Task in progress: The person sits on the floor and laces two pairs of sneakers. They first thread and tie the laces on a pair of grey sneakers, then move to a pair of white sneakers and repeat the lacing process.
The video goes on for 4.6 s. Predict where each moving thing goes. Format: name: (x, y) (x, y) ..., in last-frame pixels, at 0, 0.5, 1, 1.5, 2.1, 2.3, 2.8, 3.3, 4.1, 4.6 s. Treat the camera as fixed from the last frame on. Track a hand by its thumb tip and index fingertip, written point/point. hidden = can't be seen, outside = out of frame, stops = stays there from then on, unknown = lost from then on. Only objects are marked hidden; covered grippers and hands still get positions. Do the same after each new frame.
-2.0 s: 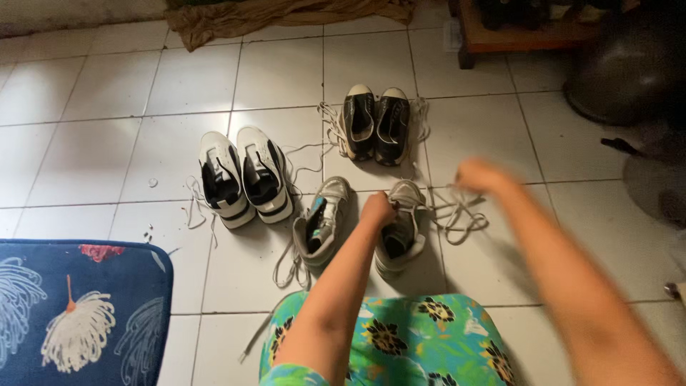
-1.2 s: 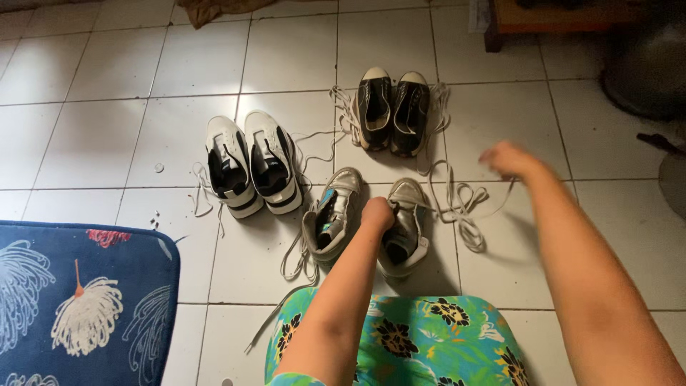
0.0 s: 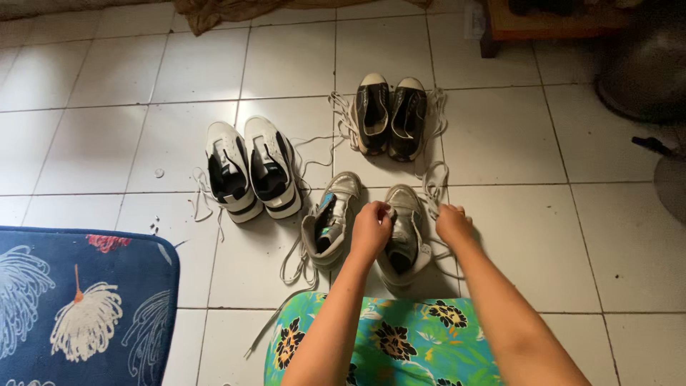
grey high-top sneaker: (332, 220) (332, 220) (332, 220) (342, 217) (367, 224) (394, 222) (471, 164) (476, 146) (494, 150) (494, 150)
grey high-top sneaker: (403, 236) (396, 240) (396, 240) (396, 237) (409, 239) (439, 237) (509, 191) (518, 171) (533, 182) (533, 182)
white and black sneaker: (232, 172) (232, 172) (232, 172) (232, 172) (232, 172) (232, 172) (232, 172) (232, 172) (253, 169) (309, 209)
white and black sneaker: (271, 167) (271, 167) (271, 167) (271, 167) (271, 167) (271, 167) (271, 167) (271, 167) (291, 162) (347, 205)
greyish flat shoelace: (436, 193) (466, 192) (449, 238) (438, 218) (435, 219) (460, 218) (529, 192) (543, 172) (559, 167) (559, 167)
greyish flat shoelace: (297, 265) (297, 265) (297, 265) (315, 235) (342, 263) (367, 259) (441, 188) (444, 148) (459, 172) (459, 172)
left hand: (388, 215)/(387, 204) (464, 229)/(465, 224) (315, 224)/(313, 213) (322, 236)/(317, 230) (361, 231)/(362, 233) (384, 225)/(387, 232) (454, 156)/(464, 171) (450, 174)/(447, 163) (275, 195)/(267, 180) (327, 251)/(325, 238)
right hand: (434, 218)/(438, 206) (474, 169)/(469, 175) (447, 223)/(458, 219) (433, 229)/(434, 218) (420, 245)/(426, 229) (448, 240)/(451, 224) (525, 191)/(522, 194) (549, 187)/(537, 185) (297, 202)/(302, 179) (360, 259)/(366, 237)

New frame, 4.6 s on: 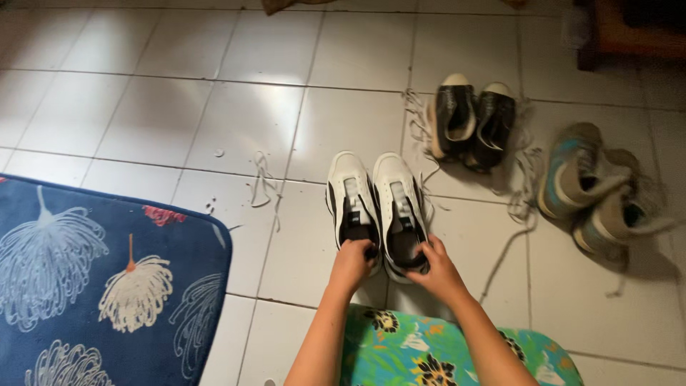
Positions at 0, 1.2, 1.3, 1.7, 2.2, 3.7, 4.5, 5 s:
white and black sneaker: (354, 210) (370, 235) (370, 235) (375, 234) (394, 229) (336, 223) stops
white and black sneaker: (401, 216) (420, 239) (420, 239) (427, 244) (448, 244) (437, 254) stops
thin white shoelace: (263, 184) (297, 173) (322, 202) (351, 218) (368, 219) hidden (303, 220) (303, 220)
thin white shoelace: (431, 189) (504, 215) (474, 220) (464, 226) (488, 236) (580, 229) (516, 232) (473, 190)
left hand: (372, 261)/(371, 247) (312, 204)/(298, 186) (340, 221)/(325, 210) (367, 258)/(364, 239) (379, 250)/(376, 235) (436, 205)/(434, 206) (307, 196)/(316, 198) (406, 193)/(414, 186)
right hand: (406, 276)/(416, 252) (520, 219)/(517, 215) (470, 232)/(473, 230) (446, 248)/(454, 238) (463, 244)/(474, 240) outside outside (512, 206)/(511, 203)

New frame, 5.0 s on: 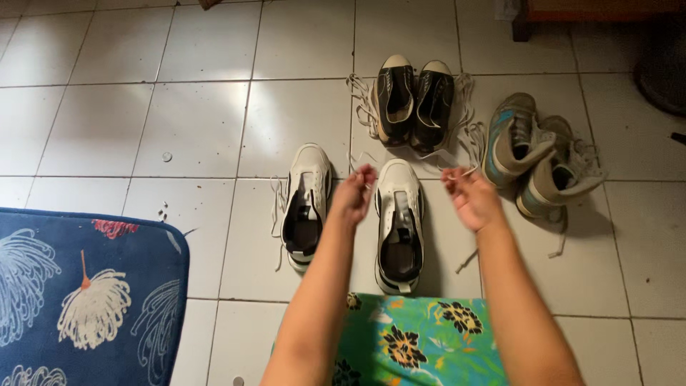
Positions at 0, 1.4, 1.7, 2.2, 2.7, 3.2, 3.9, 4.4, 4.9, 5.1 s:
thin white shoelace: (420, 161) (420, 172) (424, 175) (419, 174) (418, 169) (418, 170) (397, 158) (376, 169) stops
left hand: (361, 171)/(369, 164) (399, 190)/(397, 188) (400, 192)/(397, 193) (401, 193)/(400, 193) (404, 196)/(402, 189) (402, 192)/(401, 190) (399, 173)/(397, 172) (384, 184)/(384, 184) stops
right hand: (457, 172)/(456, 170) (410, 182)/(413, 179) (408, 184)/(411, 183) (409, 188)/(412, 186) (404, 199)/(409, 189) (408, 199)/(417, 181) (403, 183)/(398, 172) (411, 179)/(413, 168) (396, 202)/(397, 191) (396, 201)/(397, 191)

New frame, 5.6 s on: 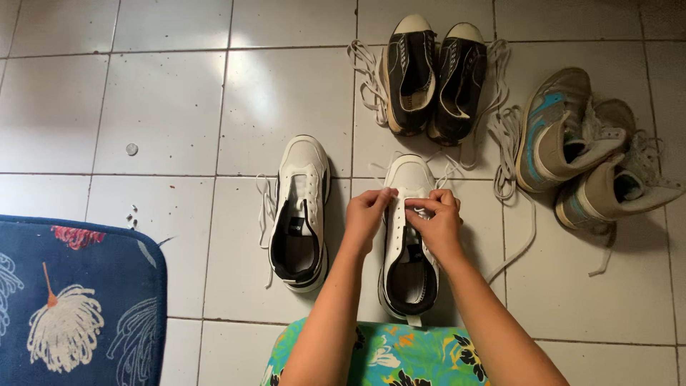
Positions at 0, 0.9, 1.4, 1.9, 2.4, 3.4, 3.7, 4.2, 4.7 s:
thin white shoelace: (387, 184) (389, 185) (395, 185) (415, 191) (418, 198) (404, 188) (413, 183) (429, 194) (435, 181)
left hand: (391, 194)/(394, 195) (394, 198)/(388, 197) (396, 198)/(392, 198) (397, 207)/(391, 194) (398, 203)/(382, 187) (372, 167)/(383, 169) (385, 157)/(394, 159) (423, 198)/(427, 199) (430, 185)/(435, 179)
right hand: (404, 215)/(408, 201) (402, 218)/(406, 205) (402, 217)/(406, 205) (403, 214)/(405, 207) (429, 198)/(435, 194) (426, 166)/(427, 169) (447, 157)/(441, 154) (441, 201)/(429, 182) (443, 188)/(443, 183)

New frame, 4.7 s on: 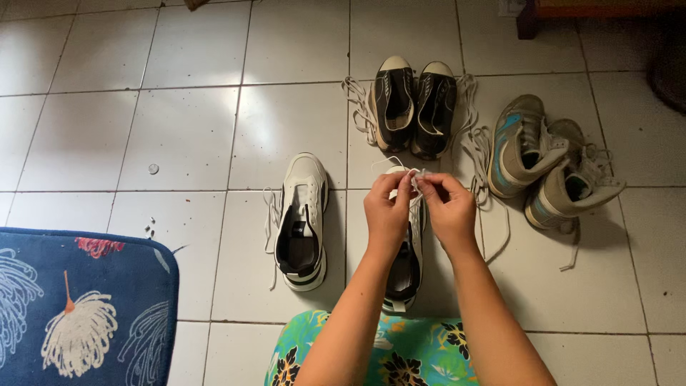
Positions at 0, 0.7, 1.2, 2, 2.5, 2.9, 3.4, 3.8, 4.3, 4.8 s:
thin white shoelace: (414, 177) (411, 178) (409, 175) (423, 189) (428, 182) (423, 154) (396, 188) (452, 189) (451, 177) (437, 189)
left hand: (409, 177)/(413, 174) (412, 182)/(414, 178) (411, 194)/(401, 191) (421, 261)/(410, 219) (418, 224)/(407, 202) (406, 165)/(408, 155) (390, 151)/(390, 148) (423, 201)/(427, 174) (423, 167)/(426, 157) (437, 171)/(434, 165)
right hand: (421, 184)/(421, 181) (416, 180)/(414, 172) (421, 170)/(419, 171) (453, 153)/(450, 153) (450, 140)/(444, 138) (448, 130)/(442, 129) (392, 231)/(383, 231) (453, 187)/(444, 186) (498, 194)/(495, 191) (441, 226)/(429, 222)

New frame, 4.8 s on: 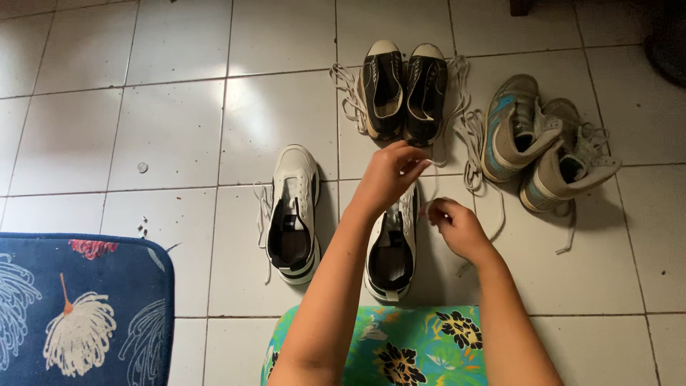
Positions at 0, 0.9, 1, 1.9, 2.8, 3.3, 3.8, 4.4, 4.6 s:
thin white shoelace: (432, 180) (430, 179) (428, 182) (423, 190) (416, 189) (421, 192) (371, 199) (369, 215) (392, 199)
left hand: (430, 163)/(426, 156) (414, 162)/(416, 155) (412, 160)/(414, 154) (397, 203)/(396, 200) (401, 205)/(398, 200) (391, 203)/(386, 199) (316, 196)/(310, 201) (346, 227)/(342, 218) (384, 200)/(390, 187)
right hand: (439, 217)/(427, 213) (445, 202)/(443, 185) (437, 203)/(435, 195) (412, 197)/(418, 190) (406, 198)/(416, 186) (398, 209)/(411, 176) (401, 208)/(405, 198) stops

